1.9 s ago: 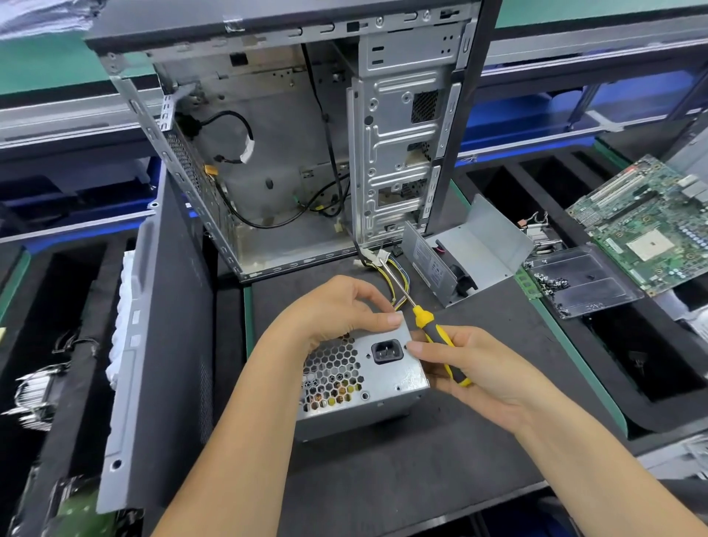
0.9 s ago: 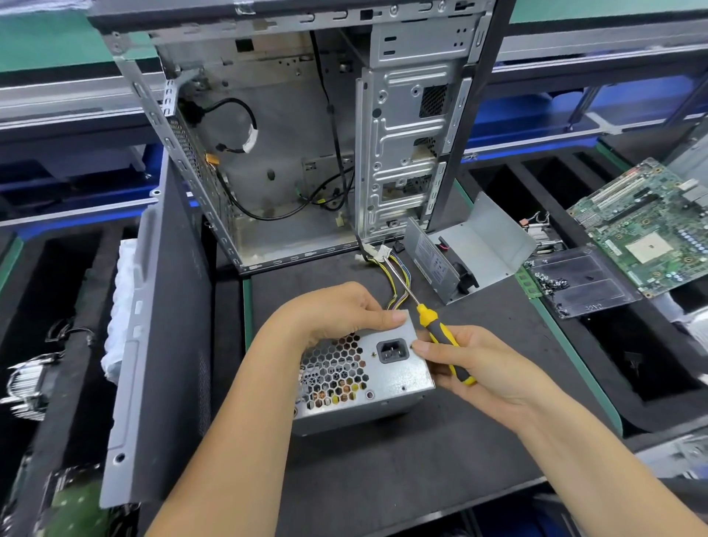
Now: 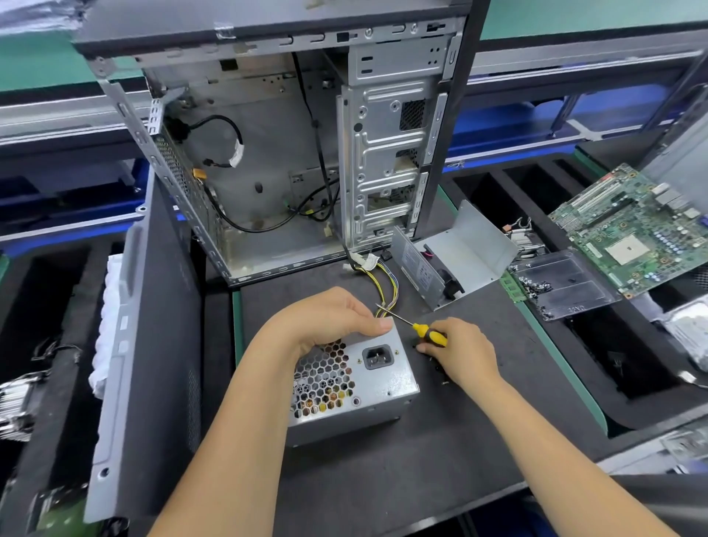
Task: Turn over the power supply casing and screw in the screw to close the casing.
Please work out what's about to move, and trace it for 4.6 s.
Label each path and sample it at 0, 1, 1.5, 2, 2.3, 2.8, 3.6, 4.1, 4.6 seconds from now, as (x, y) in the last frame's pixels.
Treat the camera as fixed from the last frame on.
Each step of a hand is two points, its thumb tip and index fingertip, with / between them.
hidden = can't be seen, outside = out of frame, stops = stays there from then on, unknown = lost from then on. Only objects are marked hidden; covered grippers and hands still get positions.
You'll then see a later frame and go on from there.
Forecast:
yellow and black screwdriver: (423, 331) (413, 311) (396, 352) (427, 332) (430, 323) (429, 319) (424, 319) (433, 315) (458, 307)
left hand: (395, 323)/(373, 344) (394, 322)/(371, 346) (394, 321)/(359, 343) (395, 323)/(379, 346) (387, 334)/(382, 348) (385, 334)/(378, 349) (393, 342)/(394, 342) (400, 350)/(402, 344) (398, 349)/(400, 346)
right hand: (417, 339)/(429, 341) (400, 335)/(406, 340) (421, 350)/(408, 350) (401, 349)/(393, 345) (393, 355)/(390, 348) (395, 355)/(389, 350) (394, 360)/(414, 352) (404, 348)/(427, 353) (455, 308)/(452, 307)

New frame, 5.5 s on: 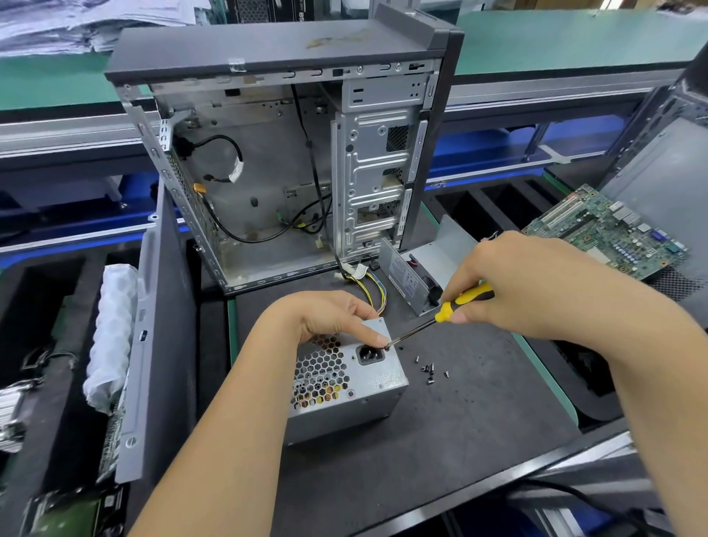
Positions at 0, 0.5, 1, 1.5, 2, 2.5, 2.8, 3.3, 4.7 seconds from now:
yellow and black screwdriver: (445, 313) (441, 311) (441, 308) (424, 296) (410, 313) (392, 321) (404, 318) (407, 311) (402, 309)
right hand: (437, 310)/(425, 298) (435, 309)/(424, 294) (434, 308)/(422, 296) (430, 284)/(404, 275) (391, 280)/(395, 267) (387, 307)/(391, 286) (389, 276)/(382, 271) (394, 267)/(394, 266) (393, 261)/(393, 269)

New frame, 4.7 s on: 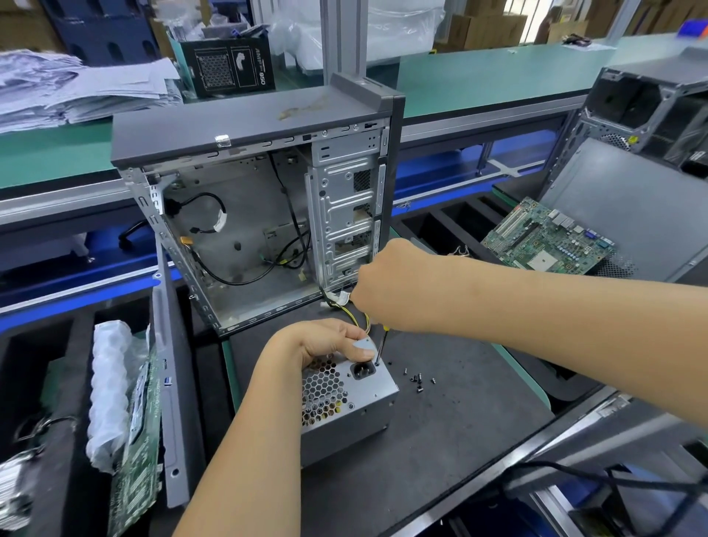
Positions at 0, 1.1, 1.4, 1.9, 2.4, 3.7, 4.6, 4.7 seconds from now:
yellow and black screwdriver: (386, 328) (386, 328) (388, 329) (376, 346) (380, 292) (360, 375) (373, 385) (371, 374)
left hand: (372, 359)/(374, 361) (372, 359)/(375, 359) (373, 359)/(374, 357) (372, 360)/(372, 358) (377, 353)/(363, 356) (358, 349)/(344, 365) (350, 382)/(355, 366) (350, 381)/(356, 366)
right hand: (373, 288)/(374, 295) (380, 332)/(372, 303) (375, 305)/(382, 300) (380, 323)/(385, 317) (388, 295)/(406, 301) (371, 380)/(338, 355) (372, 387)/(346, 349) (372, 378)/(346, 345)

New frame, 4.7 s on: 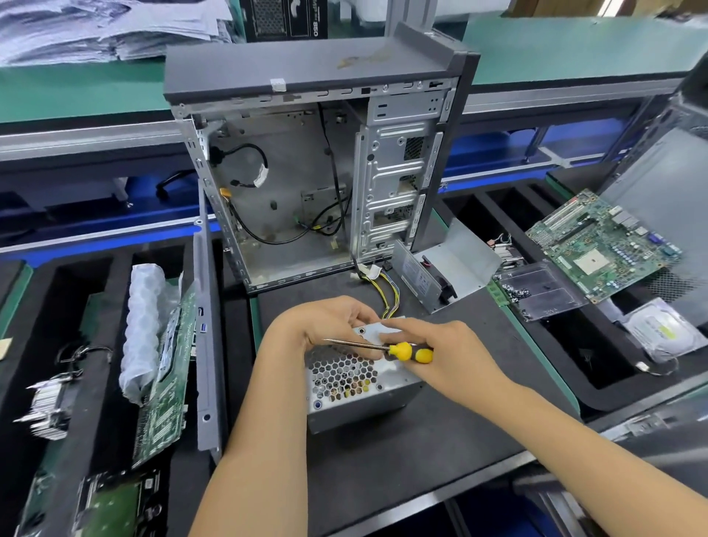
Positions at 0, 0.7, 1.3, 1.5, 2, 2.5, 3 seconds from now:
yellow and black screwdriver: (402, 351) (442, 331) (421, 327) (414, 318) (411, 319) (417, 320) (405, 317)
right hand: (401, 355)/(379, 318) (430, 333)/(438, 326) (410, 316)/(415, 303) (403, 308)/(408, 293) (401, 316)/(402, 298) (401, 322)/(414, 300) (390, 320)/(392, 294)

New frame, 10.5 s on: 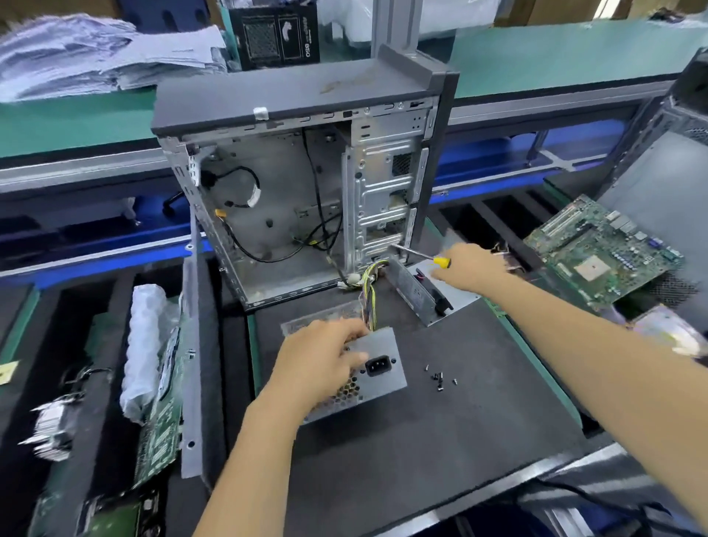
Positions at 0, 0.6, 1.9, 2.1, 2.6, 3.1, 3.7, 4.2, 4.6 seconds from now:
grey metal power supply unit: (348, 368) (334, 350) (339, 344) stops
yellow and black screwdriver: (441, 261) (445, 260) (413, 276) (407, 258) (375, 233) (391, 238) (396, 310) (391, 334) (389, 340)
black cooling fan: (436, 297) (447, 280) (314, 330) (332, 341) (300, 328) (317, 327) (311, 357) (327, 375) (328, 374)
left hand: (364, 348)/(368, 337) (385, 362)/(368, 366) (308, 323)/(301, 315) (329, 341)/(317, 320) (282, 309)/(279, 294) (329, 357)/(306, 298) (292, 360)/(293, 348) (343, 375)/(326, 357) (346, 371)/(338, 363)
right hand: (432, 270)/(454, 276) (433, 277)/(442, 266) (383, 277)/(381, 280) (377, 260)/(373, 262) (345, 237)/(345, 239) (355, 249)/(348, 240) (375, 333)/(383, 330) (381, 360)/(382, 353) (375, 361)/(380, 356)

